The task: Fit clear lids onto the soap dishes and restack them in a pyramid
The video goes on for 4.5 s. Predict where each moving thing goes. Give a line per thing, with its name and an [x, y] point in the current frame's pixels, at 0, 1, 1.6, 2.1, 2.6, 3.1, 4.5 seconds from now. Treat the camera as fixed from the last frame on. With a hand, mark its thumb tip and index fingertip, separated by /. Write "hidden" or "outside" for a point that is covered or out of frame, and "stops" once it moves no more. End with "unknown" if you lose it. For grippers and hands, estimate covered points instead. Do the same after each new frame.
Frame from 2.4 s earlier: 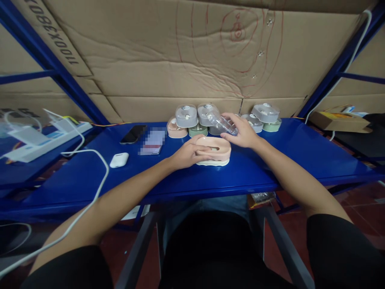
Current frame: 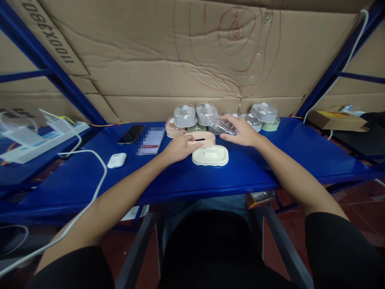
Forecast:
pink slotted soap dish body: [200, 140] [212, 151] [212, 152] [210, 150] [208, 148] [208, 148] [242, 106]
clear plastic lid: [226, 126] [226, 121] [211, 144] [209, 146] [208, 145] [208, 146] [244, 101]
left hand: [202, 144]/[196, 144] [212, 163]/[210, 141] [211, 164]/[205, 129] [209, 163]/[204, 138] [209, 163]/[203, 140] [210, 162]/[204, 139] [204, 149]/[202, 134]
right hand: [219, 137]/[217, 121] [220, 133]/[220, 115] [212, 157]/[206, 136] [211, 161]/[203, 139] [211, 160]/[200, 140] [210, 161]/[200, 140] [237, 113]/[251, 97]

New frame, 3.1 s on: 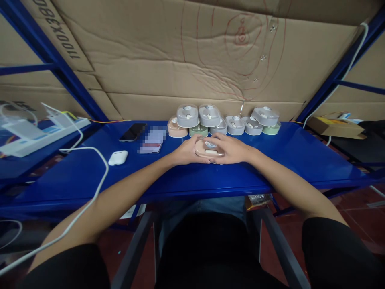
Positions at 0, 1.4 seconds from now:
pink slotted soap dish body: [209, 149] [244, 109]
clear plastic lid: [209, 147] [246, 105]
left hand: [210, 164]/[206, 140] [205, 150]/[203, 134]
right hand: [211, 162]/[201, 141] [238, 116]/[253, 101]

